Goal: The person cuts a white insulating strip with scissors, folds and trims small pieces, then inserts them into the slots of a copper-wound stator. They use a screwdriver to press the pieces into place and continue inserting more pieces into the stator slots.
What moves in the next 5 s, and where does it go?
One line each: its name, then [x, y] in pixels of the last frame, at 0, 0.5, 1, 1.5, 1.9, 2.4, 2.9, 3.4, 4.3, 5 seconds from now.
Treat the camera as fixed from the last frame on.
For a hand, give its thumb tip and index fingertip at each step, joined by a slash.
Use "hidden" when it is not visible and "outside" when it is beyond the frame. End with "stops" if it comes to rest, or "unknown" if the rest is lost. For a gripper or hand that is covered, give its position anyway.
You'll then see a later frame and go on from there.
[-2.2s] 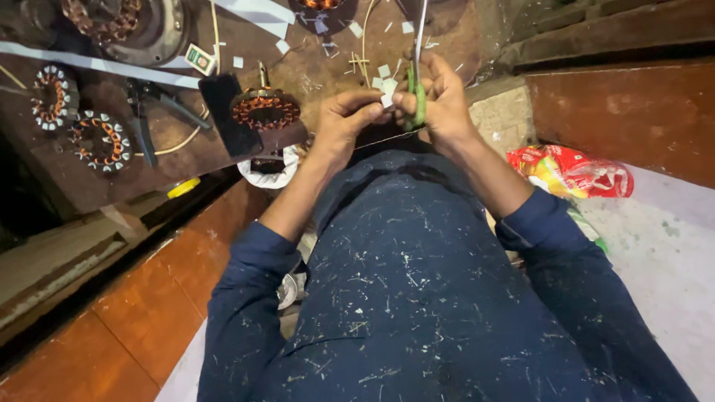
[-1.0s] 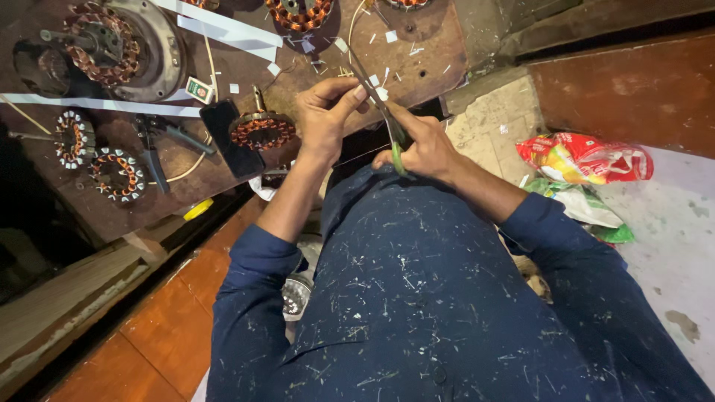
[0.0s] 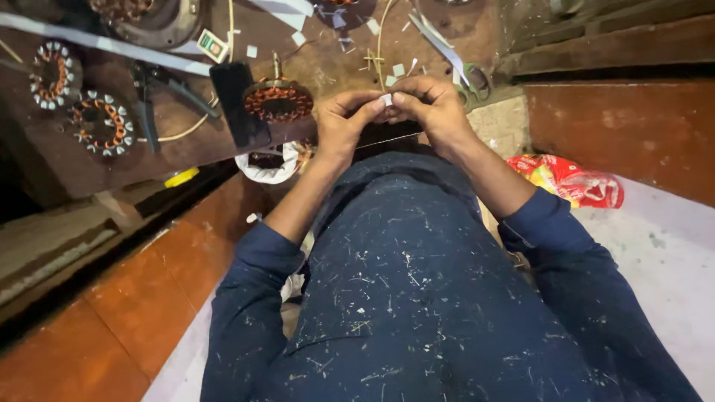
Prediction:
small white insulation piece: [387, 99] [367, 114] [371, 112] [398, 110] [378, 116] [409, 76] stops
small white insulation piece: hidden hidden hidden hidden hidden [395, 97] [384, 96] [377, 87] [395, 107] [408, 128]
left hand: [379, 103]/[381, 95] [373, 112]/[374, 101] [376, 115]/[379, 104] [387, 120]/[388, 110] [371, 120]/[370, 119] [343, 91]/[330, 70] [373, 97]/[374, 87] [368, 88]/[372, 79] [386, 100]/[395, 100] [400, 115]/[414, 116]
right hand: [399, 96]/[392, 91] [391, 108]/[383, 101] [396, 109]/[390, 103] [399, 112]/[397, 110] [388, 127]/[381, 115] [399, 110]/[391, 92] [388, 94]/[384, 87] [386, 82]/[381, 74] [398, 121]/[399, 112] [412, 139]/[416, 127]

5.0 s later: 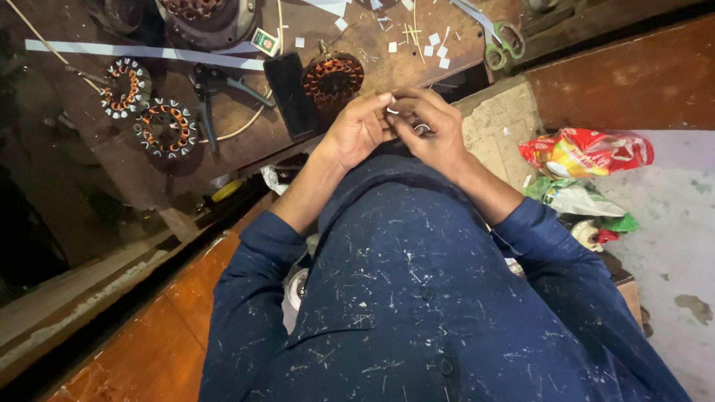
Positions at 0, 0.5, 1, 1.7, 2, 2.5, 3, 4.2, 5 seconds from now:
small white insulation piece: [392, 108] [396, 106] [392, 103] [365, 83] [362, 81] [366, 87] stops
left hand: [384, 96]/[400, 97] [387, 102]/[398, 100] [384, 108]/[388, 103] [360, 89]/[358, 82] [357, 89]/[356, 80] [360, 95]/[362, 88] [363, 92]/[364, 83] stops
right hand: [396, 118]/[398, 105] [396, 120]/[407, 98] [396, 102]/[393, 96] [380, 82]/[374, 71] [375, 76]/[369, 60] [380, 81]/[372, 71] [385, 83]/[374, 65] [382, 79]/[377, 63] [374, 86]/[369, 68]

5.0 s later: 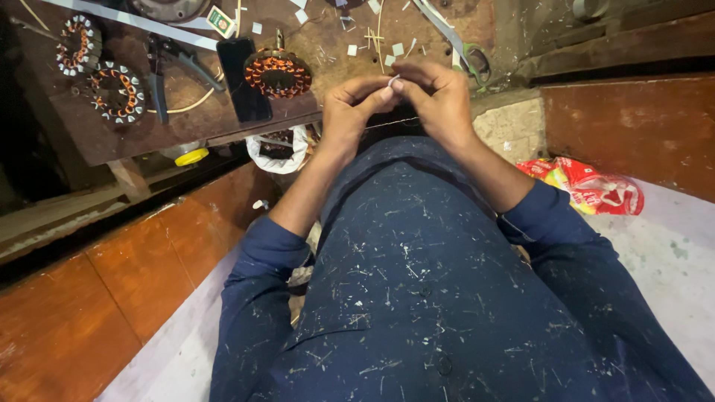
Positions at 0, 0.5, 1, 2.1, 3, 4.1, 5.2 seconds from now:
green-handled scissors: [458, 46] [458, 46] [458, 46] [414, 104] [424, 95] [476, 55] [476, 55]
right hand: [397, 82]/[395, 63] [406, 86]/[403, 73] [404, 89]/[402, 80] [399, 166]/[410, 83] [404, 156]/[422, 78] [404, 90]/[400, 80] [407, 95]/[402, 87]

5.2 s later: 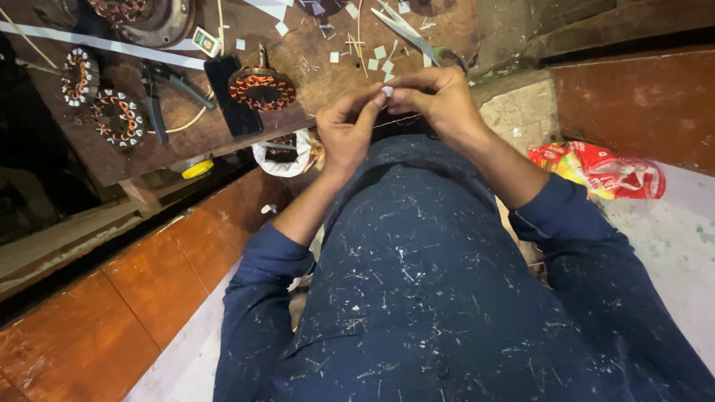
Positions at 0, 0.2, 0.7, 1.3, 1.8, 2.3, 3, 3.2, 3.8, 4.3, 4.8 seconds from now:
copper-wound stator with shaft: [263, 89] [263, 89] [263, 89] [263, 89] [263, 89] [321, 92] [332, 78] [331, 80] [332, 83] [344, 101] [379, 110]
yellow-handled screwdriver: outside outside outside outside outside [451, 14] [360, 28] [348, 30] [353, 38] [358, 46] [474, 95]
small white insulation piece: [387, 92] [390, 93] [362, 112] hidden hidden hidden hidden hidden hidden hidden hidden
left hand: [379, 98]/[379, 86] [379, 102]/[379, 90] [360, 117]/[360, 110] [372, 98]/[371, 97] [374, 79]/[371, 43] [338, 100]/[312, 53] [336, 87]/[329, 64] [333, 86]/[329, 63] [334, 87]/[329, 66] [344, 111]/[350, 85] [376, 134]/[387, 103]
right hand: [397, 92]/[391, 84] [396, 95]/[391, 88] [374, 115]/[366, 103] [389, 97]/[384, 91] [411, 9]/outside [461, 37]/[467, 16] [352, 57]/[367, 34] [348, 54]/[362, 29] [345, 55]/[352, 54] [374, 82]/[377, 52] [433, 127]/[471, 103]

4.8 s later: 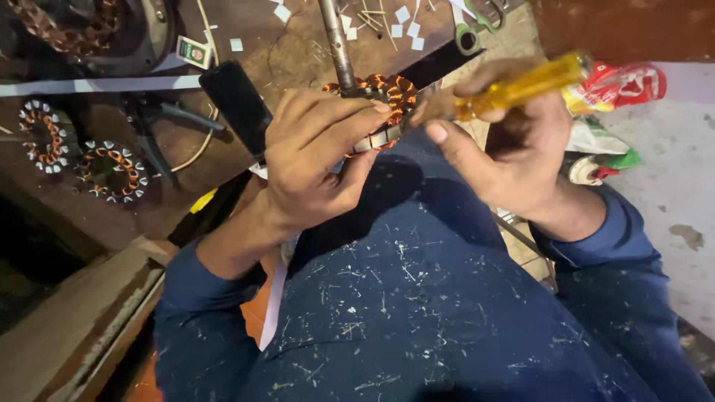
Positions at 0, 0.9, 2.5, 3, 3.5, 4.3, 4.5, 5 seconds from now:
copper-wound stator with shaft: [371, 114] [387, 120] [375, 114] [371, 113] [347, 86] [340, 88] [340, 88] [349, 86]
yellow-handled screwdriver: [492, 100] [546, 113] [490, 145] [457, 167] [425, 47] hidden hidden hidden
left hand: [372, 142]/[380, 112] [384, 138]/[386, 100] [374, 132]/[376, 93] [368, 130]/[359, 97] [345, 91]/[336, 63] [349, 97]/[340, 74] [351, 97]/[339, 73] [346, 92]/[338, 73]
right hand: [438, 125]/[480, 93] [478, 119]/[527, 80] [446, 133]/[483, 112] [429, 141]/[449, 133] [428, 43]/[422, 33] [361, 90]/[351, 77] [371, 99]/[365, 87] unknown

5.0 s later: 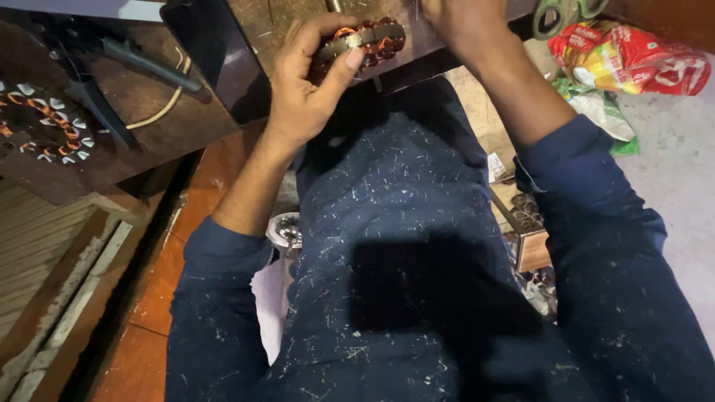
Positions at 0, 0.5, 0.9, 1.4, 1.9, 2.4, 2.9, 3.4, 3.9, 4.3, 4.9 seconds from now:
copper-wound stator with shaft: [360, 45] [359, 46] [355, 43] [350, 43] [354, 41] [356, 48] [352, 43] [356, 43] [361, 43] [360, 75] [353, 56]
small white insulation piece: hidden hidden [375, 52] [373, 47] [372, 60] [373, 52] [367, 45] [368, 42] [374, 38] [373, 92] [357, 52]
left hand: [357, 56]/[346, 25] [361, 64]/[353, 26] [358, 60]/[352, 21] [360, 53]/[350, 24] [363, 58]/[359, 18] [361, 62]/[355, 26] [361, 59]/[354, 25] [364, 64]/[357, 23] [369, 67]/[360, 21] [377, 100]/[354, 68] [361, 66]/[351, 27]

